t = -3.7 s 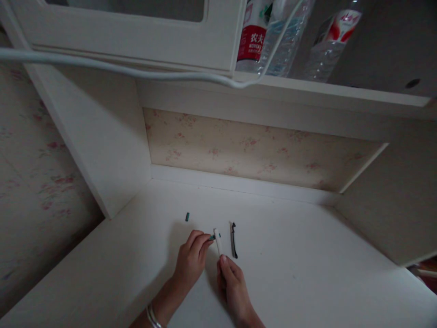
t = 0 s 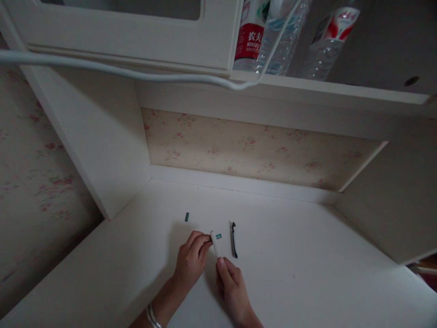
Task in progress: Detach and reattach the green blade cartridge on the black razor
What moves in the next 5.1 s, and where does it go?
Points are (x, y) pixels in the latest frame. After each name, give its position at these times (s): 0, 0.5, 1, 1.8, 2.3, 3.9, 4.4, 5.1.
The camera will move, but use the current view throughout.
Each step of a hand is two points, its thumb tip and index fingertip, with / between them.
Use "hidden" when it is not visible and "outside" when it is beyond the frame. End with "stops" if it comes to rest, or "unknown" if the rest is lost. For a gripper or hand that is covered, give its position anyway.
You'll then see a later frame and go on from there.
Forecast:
white toothbrush: (218, 256) (222, 253) (220, 254) (218, 256) (218, 256) (264, 248) (305, 256) (306, 255)
green blade cartridge: (217, 237) (213, 238) (214, 238) (217, 236) (216, 236) (218, 241) (223, 246) (223, 246)
left hand: (208, 242)/(211, 241) (209, 242)/(211, 239) (208, 242)/(211, 240) (208, 242)/(211, 241) (207, 241)/(211, 240) (212, 245)/(213, 241) (215, 249)/(217, 245) (216, 250)/(217, 246)
right hand: (218, 259)/(220, 278) (221, 257)/(222, 275) (219, 259)/(220, 278) (219, 258)/(220, 277) (219, 258)/(220, 277) (263, 252)/(258, 249) (306, 257)/(302, 260) (307, 250)/(302, 255)

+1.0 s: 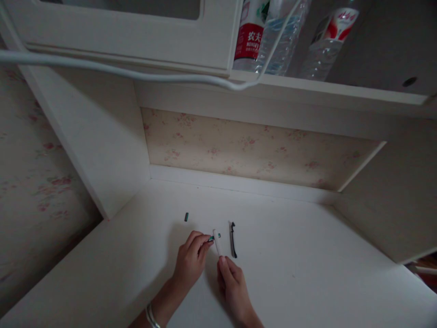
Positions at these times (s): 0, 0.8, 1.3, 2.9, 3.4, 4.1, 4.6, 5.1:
white toothbrush: (219, 254) (218, 256) (217, 256) (264, 248) (305, 256) (305, 255) (308, 261) (308, 261)
green blade cartridge: (213, 238) (217, 236) (216, 236) (218, 241) (223, 246) (222, 246) (225, 252) (225, 254)
left hand: (208, 242)/(211, 240) (207, 242)/(210, 241) (207, 241)/(210, 240) (211, 245)/(213, 241) (215, 249)/(216, 245) (216, 250)/(217, 246) (218, 252)/(221, 249) (219, 253)/(223, 250)
right hand: (218, 259)/(220, 278) (218, 258)/(220, 277) (218, 258)/(220, 277) (263, 252)/(258, 249) (305, 257)/(301, 260) (306, 250)/(302, 255) (242, 258)/(236, 248) (231, 259)/(226, 255)

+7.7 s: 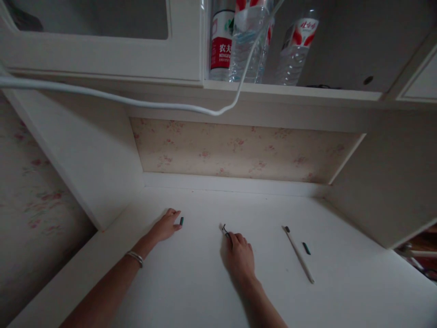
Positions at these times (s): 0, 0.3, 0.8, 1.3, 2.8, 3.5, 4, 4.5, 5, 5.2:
green blade cartridge: (182, 220) (182, 221) (184, 220) (208, 229) (218, 243) (217, 245) (217, 246) (216, 247) (215, 253) (215, 249)
black razor handle: (228, 237) (234, 235) (234, 237) (221, 260) (224, 269) (225, 270) (226, 270) (229, 272) (230, 277) (228, 274)
left hand: (179, 226)/(182, 215) (180, 226)/(184, 218) (186, 225)/(187, 219) (203, 232)/(211, 227) (213, 249)/(219, 240) (212, 251)/(219, 241) (213, 252)/(218, 240) (212, 256)/(218, 243) (213, 263)/(221, 256) (213, 258)/(221, 248)
right hand: (230, 239)/(227, 236) (234, 236)/(231, 230) (232, 236)/(230, 232) (218, 252)/(214, 250) (222, 251)/(220, 266) (221, 253)/(218, 267) (222, 253)/(215, 267) (222, 251)/(217, 268) (221, 255)/(213, 268) (222, 252)/(218, 276)

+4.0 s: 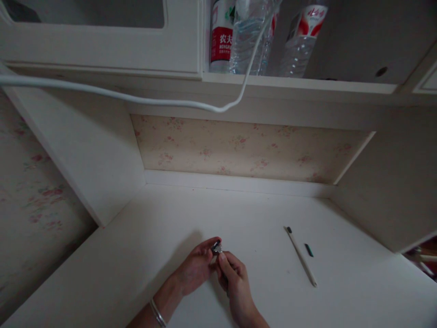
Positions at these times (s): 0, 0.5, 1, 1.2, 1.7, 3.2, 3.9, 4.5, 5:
green blade cartridge: (216, 245) (214, 247) (213, 253) (214, 248) (215, 241) (229, 236) (232, 231) (275, 228) (278, 231)
black razor handle: (224, 271) (227, 273) (228, 279) (226, 275) (224, 267) (224, 256) (227, 254) (284, 242) (286, 240)
left hand: (212, 251)/(218, 240) (211, 255)/(218, 242) (212, 262)/(220, 255) (211, 257)/(220, 247) (213, 245)/(214, 239) (221, 248)/(224, 248) (224, 265)/(226, 254) (225, 259)/(218, 271) (226, 263)/(210, 272)
right hand: (221, 253)/(214, 266) (221, 250)/(216, 268) (220, 255)/(211, 268) (222, 252)/(217, 276) (221, 250)/(213, 248) (228, 243)/(222, 240) (232, 241)/(227, 238) (281, 236)/(279, 238) (286, 239)/(286, 243)

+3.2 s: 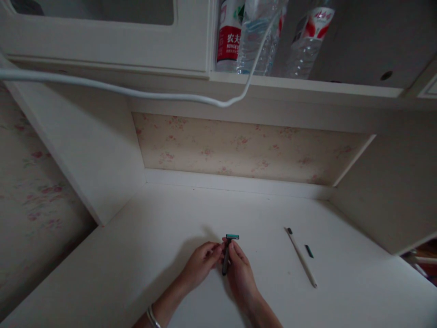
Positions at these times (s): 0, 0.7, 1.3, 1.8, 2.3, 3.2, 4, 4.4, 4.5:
green blade cartridge: (232, 237) (235, 232) (277, 229) (279, 232) stops
black razor handle: (227, 256) (229, 254) (286, 243) (287, 241) (290, 253) stops
left hand: (223, 248)/(226, 249) (226, 265)/(227, 254) (227, 260)/(220, 271) (228, 263)/(211, 272) (227, 258)/(218, 272) (222, 252)/(225, 264) (222, 251)/(221, 265) stops
right hand: (230, 243)/(224, 240) (235, 242)/(229, 238) (282, 237)/(280, 239) (286, 240)/(287, 244) (229, 249)/(230, 263) unknown

